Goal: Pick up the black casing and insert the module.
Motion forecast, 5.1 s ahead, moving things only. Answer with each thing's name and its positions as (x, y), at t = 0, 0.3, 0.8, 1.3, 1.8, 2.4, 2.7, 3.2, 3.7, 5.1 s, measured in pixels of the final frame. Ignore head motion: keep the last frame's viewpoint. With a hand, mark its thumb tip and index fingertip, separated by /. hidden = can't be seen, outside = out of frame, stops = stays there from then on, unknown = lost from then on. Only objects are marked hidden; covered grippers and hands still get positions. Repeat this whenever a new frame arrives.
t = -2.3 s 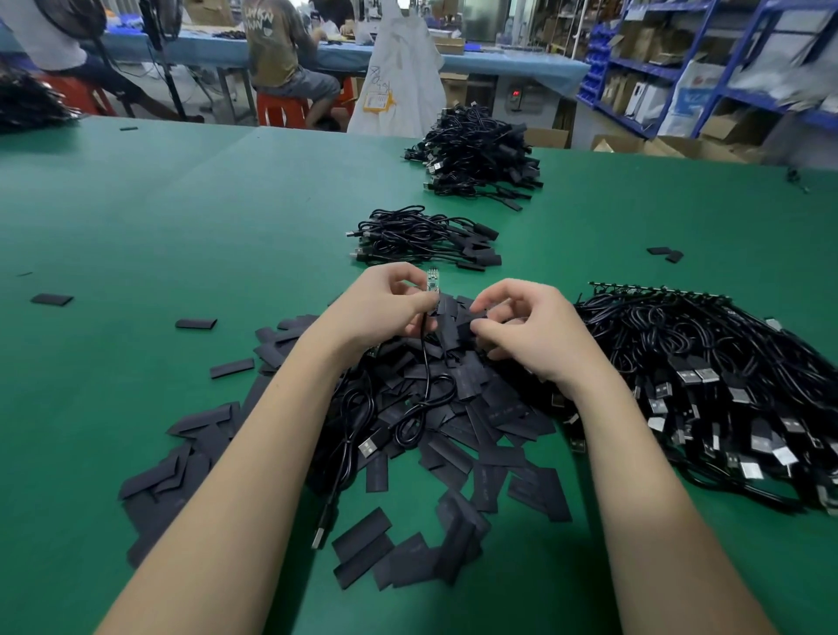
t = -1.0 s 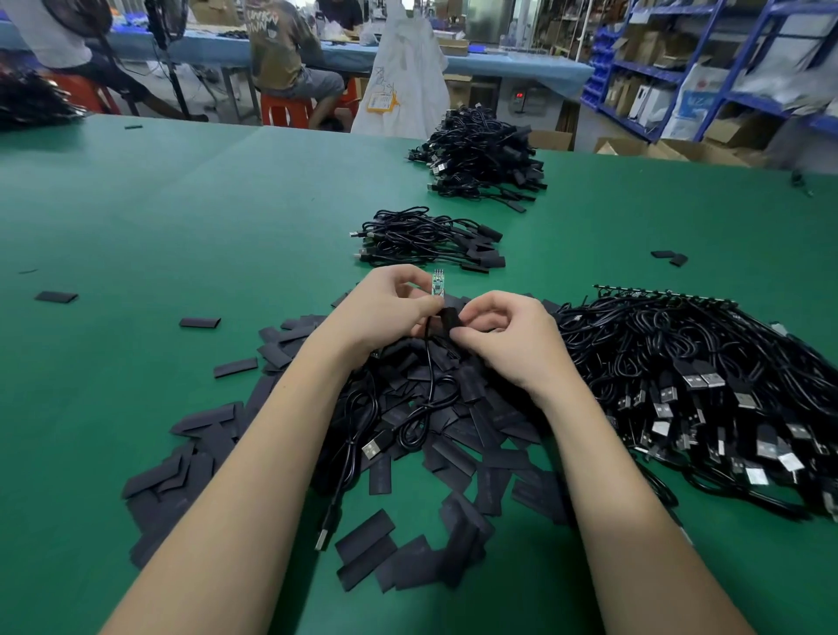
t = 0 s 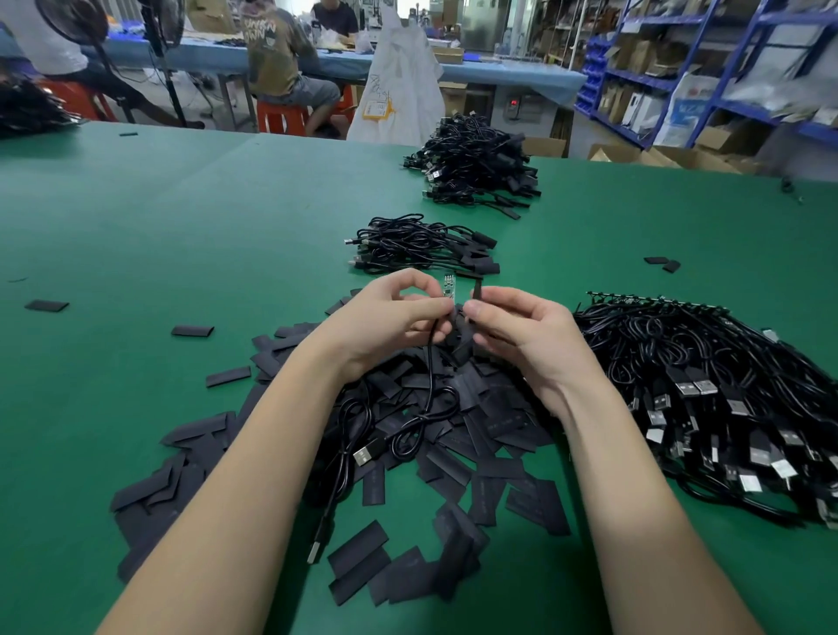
black USB cable with small green module: (423, 410) (428, 417) (431, 423) (438, 430) (447, 423) (440, 409) (441, 405) (437, 402) (426, 399) (431, 397)
flat black casing sleeve: (477, 291) (502, 273) (503, 276) (508, 299) (501, 291) (494, 287) (492, 288) (494, 287) (496, 286) (486, 290)
left hand: (450, 307)/(439, 300) (466, 301)/(465, 300) (474, 310)/(479, 315) (479, 327)/(484, 331) (477, 307)/(473, 308) (471, 324)/(468, 308) (473, 320)/(459, 303) (471, 315)/(465, 304) (475, 312)/(471, 304) (472, 314)/(458, 307)
right hand: (466, 307)/(475, 295) (498, 273)/(496, 266) (500, 279)/(496, 272) (511, 305)/(501, 295) (494, 299)/(495, 287) (488, 292)/(486, 285) (485, 290)/(484, 284) (490, 288)/(486, 282) (492, 288)/(492, 281) (484, 286)/(491, 268)

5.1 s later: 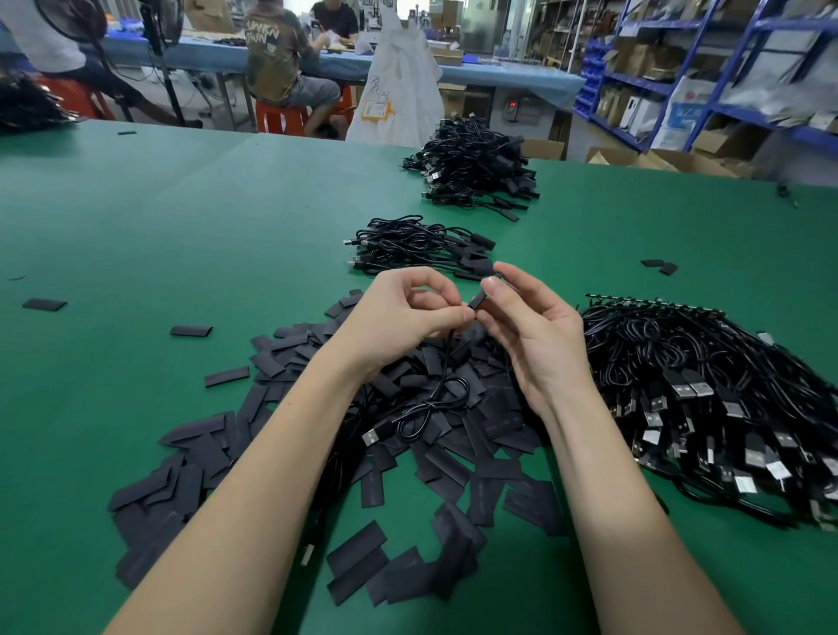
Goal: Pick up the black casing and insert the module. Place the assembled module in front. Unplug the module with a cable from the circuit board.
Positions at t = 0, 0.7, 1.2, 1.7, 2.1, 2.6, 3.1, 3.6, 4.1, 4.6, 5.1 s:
black USB cable with small green module: (432, 398) (441, 401) (441, 401) (445, 401) (445, 390) (446, 226) (425, 245) (425, 245) hidden hidden hidden
flat black casing sleeve: (484, 292) (486, 295) (484, 296) (485, 295) (502, 279) (514, 211) (469, 277) stops
green circuit board strip with black cables: (340, 444) (340, 444) (340, 444) (340, 444) (340, 444) (340, 444) (340, 444) (335, 424) (345, 419) (357, 425) (359, 425)
black USB cable with small green module: hidden hidden hidden hidden hidden hidden hidden hidden (339, 445) (362, 414) (365, 414)
left hand: (470, 316)/(457, 309) (469, 320)/(464, 317) (470, 323)/(462, 319) (464, 336)/(458, 328) (470, 312)/(467, 310) (473, 195)/(488, 204) (454, 257)/(442, 264) (378, 297)/(362, 320) (379, 238)/(386, 310) (376, 241)/(401, 318) (375, 254)/(391, 325)
right hand: (483, 288)/(490, 270) (486, 286)/(493, 272) (485, 286)/(492, 272) (486, 286)/(493, 269) (530, 258)/(520, 254) (549, 262)/(517, 268) (528, 273)/(506, 277) (477, 290)/(465, 294) (386, 327)/(395, 320) (398, 334)/(405, 327) (398, 335)/(405, 331)

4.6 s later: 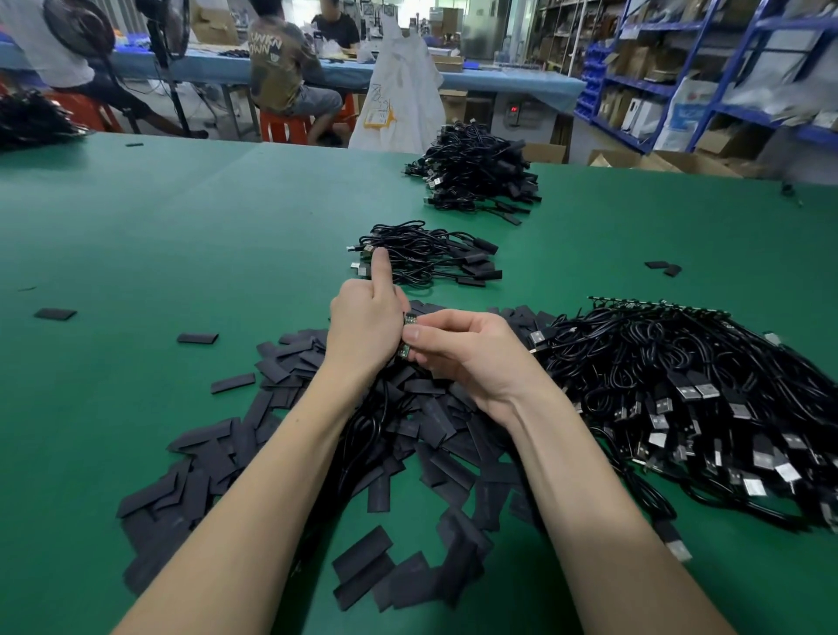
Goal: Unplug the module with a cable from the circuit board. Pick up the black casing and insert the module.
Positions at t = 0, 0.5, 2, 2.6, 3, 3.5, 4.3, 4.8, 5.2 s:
green circuit board strip with black cables: (361, 429) (364, 430) (346, 444) stops
flat black casing sleeve: hidden hidden hidden (445, 398) (462, 324) (468, 326) (508, 280) (507, 286) (507, 292)
left hand: (378, 247)/(404, 322) (378, 260)/(395, 329) (429, 299)/(424, 289) (434, 299)/(425, 285) (446, 308)/(437, 294) (451, 313)/(442, 298) (465, 329)/(461, 314) (465, 337)/(461, 320) (465, 343)/(462, 324)
right hand: (401, 338)/(408, 332) (401, 340)/(408, 335) (421, 424)/(440, 402) (449, 399)/(449, 394) (453, 348)/(458, 327) (456, 347)/(466, 328) (503, 284)/(501, 270) (501, 291)/(499, 274) (501, 297)/(496, 279)

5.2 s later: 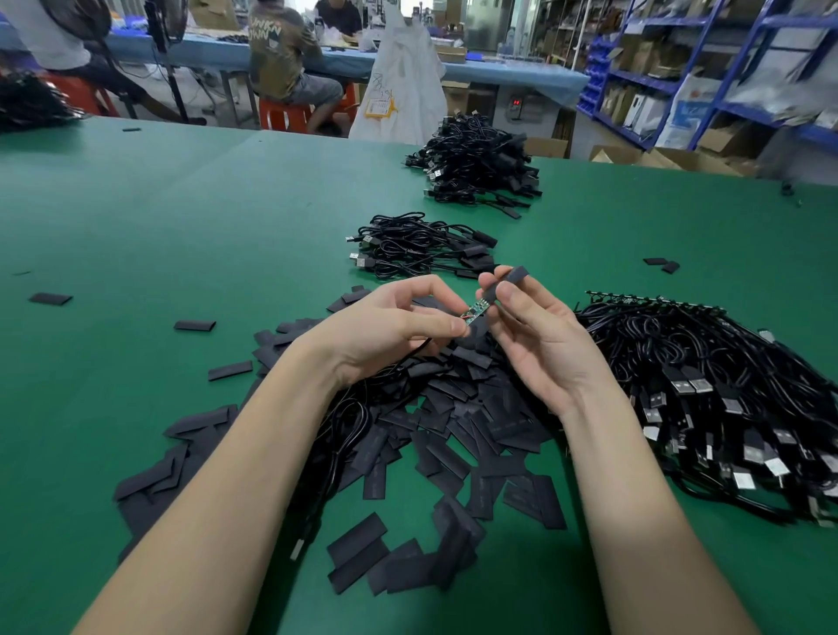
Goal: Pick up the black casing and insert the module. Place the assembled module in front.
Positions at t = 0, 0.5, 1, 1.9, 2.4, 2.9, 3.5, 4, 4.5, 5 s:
green circuit board strip with black cables: (340, 432) (340, 432) (340, 432) (340, 432) (340, 432) (340, 432) (340, 432) (340, 432) (382, 378) (371, 391)
black USB cable with small green module: (356, 411) (355, 412) (361, 408) (366, 410) (365, 411) (365, 412) (366, 412) (373, 369) (451, 312) (423, 277)
flat black casing sleeve: (505, 284) (490, 300) (489, 288) (488, 288) (483, 289) (475, 291) (473, 294) (472, 232) (487, 168) (456, 158)
left hand: (463, 335)/(460, 315) (466, 331)/(462, 311) (465, 315)/(459, 306) (467, 316)/(461, 301) (462, 313)/(459, 303) (459, 313)/(455, 308) (460, 322)/(452, 314) (450, 265)/(443, 270) (480, 211)/(474, 214) (440, 197)/(436, 200)
right hand: (499, 289)/(495, 271) (485, 304)/(480, 285) (481, 292)/(479, 281) (481, 288)/(479, 281) (477, 289)/(474, 282) (476, 286)/(483, 267) (477, 286)/(485, 267) (513, 270)/(490, 271) (411, 332)/(411, 317) (433, 306)/(432, 321)

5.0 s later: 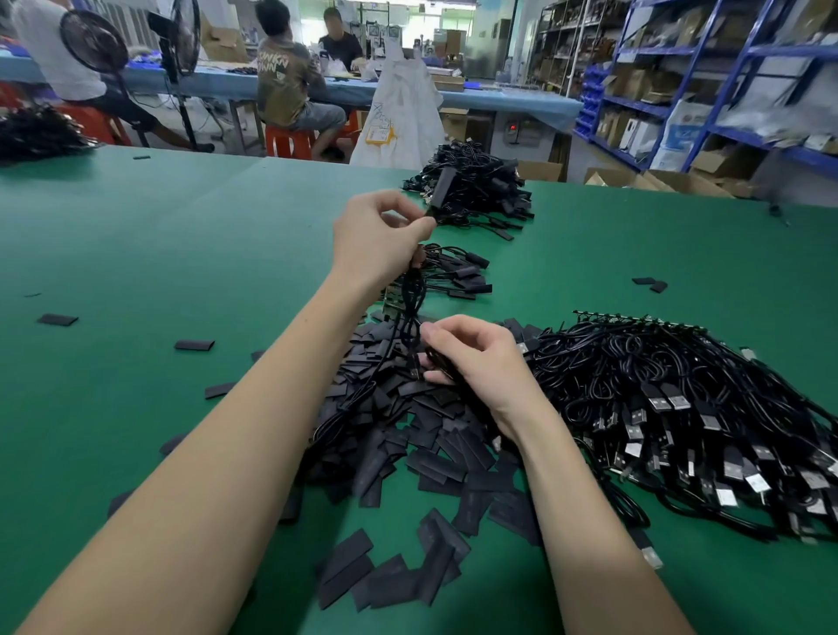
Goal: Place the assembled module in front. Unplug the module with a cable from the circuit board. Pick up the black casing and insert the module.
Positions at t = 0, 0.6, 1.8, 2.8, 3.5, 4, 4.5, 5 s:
green circuit board strip with black cables: (356, 408) (358, 409) (348, 413) (375, 415) (374, 419) (374, 428) (371, 422) (348, 430)
black USB cable with small green module: (412, 299) (401, 327) (422, 272) (403, 278) hidden hidden hidden hidden
flat black casing sleeve: (443, 187) (478, 256) (474, 259) hidden hidden hidden hidden hidden
black USB cable with small green module: hidden hidden (462, 416) (455, 428) (444, 443) (444, 446) (425, 441) (389, 426)
left hand: (428, 224)/(424, 226) (456, 269)/(451, 275) (452, 259)/(441, 238) (425, 279)/(412, 326) (395, 258)/(381, 332) (400, 266)/(388, 329) (391, 246)/(391, 321) (388, 295)/(366, 346)
right hand: (421, 326)/(421, 341) (436, 331)/(431, 318) (421, 354)/(409, 351) (422, 320)/(425, 322) (415, 342)/(412, 336) (415, 345)/(412, 341) (414, 324)/(414, 317) (477, 292)/(473, 293)

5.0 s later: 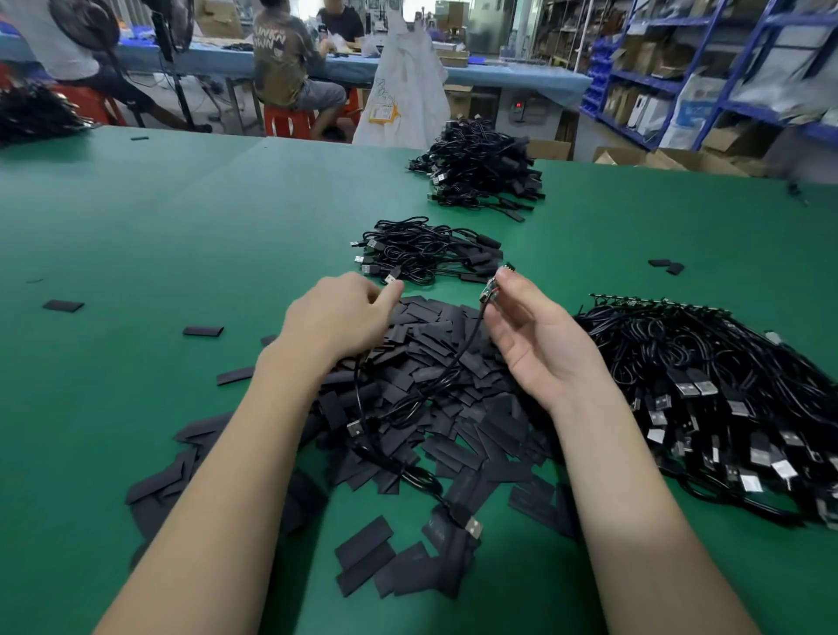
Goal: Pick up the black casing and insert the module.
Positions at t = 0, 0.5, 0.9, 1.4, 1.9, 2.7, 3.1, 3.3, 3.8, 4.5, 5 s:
green circuit board strip with black cables: (363, 416) (369, 436) stops
black USB cable with small green module: (406, 412) (393, 414) (372, 407) (371, 407) (370, 406) (371, 406) (371, 406) (372, 407) (376, 410) (382, 406) (393, 398)
flat black casing sleeve: hidden hidden hidden hidden hidden (428, 356) (437, 321) (460, 306) (508, 282) (505, 284) (494, 285)
left hand: (402, 278)/(379, 331) (464, 299)/(458, 290) (404, 286)/(401, 273) (407, 285)/(404, 277) (401, 285)/(398, 274) (406, 287)/(403, 275) (421, 287)/(424, 277) (437, 290)/(440, 283) (458, 300)/(460, 296) (466, 303)/(472, 302) (467, 306)/(465, 300)
right hand: (496, 274)/(491, 276) (486, 277)/(479, 281) (432, 354)/(436, 347) (430, 345)/(429, 345) (424, 350)/(419, 346) (416, 361)/(409, 350) (428, 327)/(433, 314) (462, 297)/(459, 287) (505, 280)/(499, 272) (506, 285)/(501, 278) (487, 285)/(488, 279)

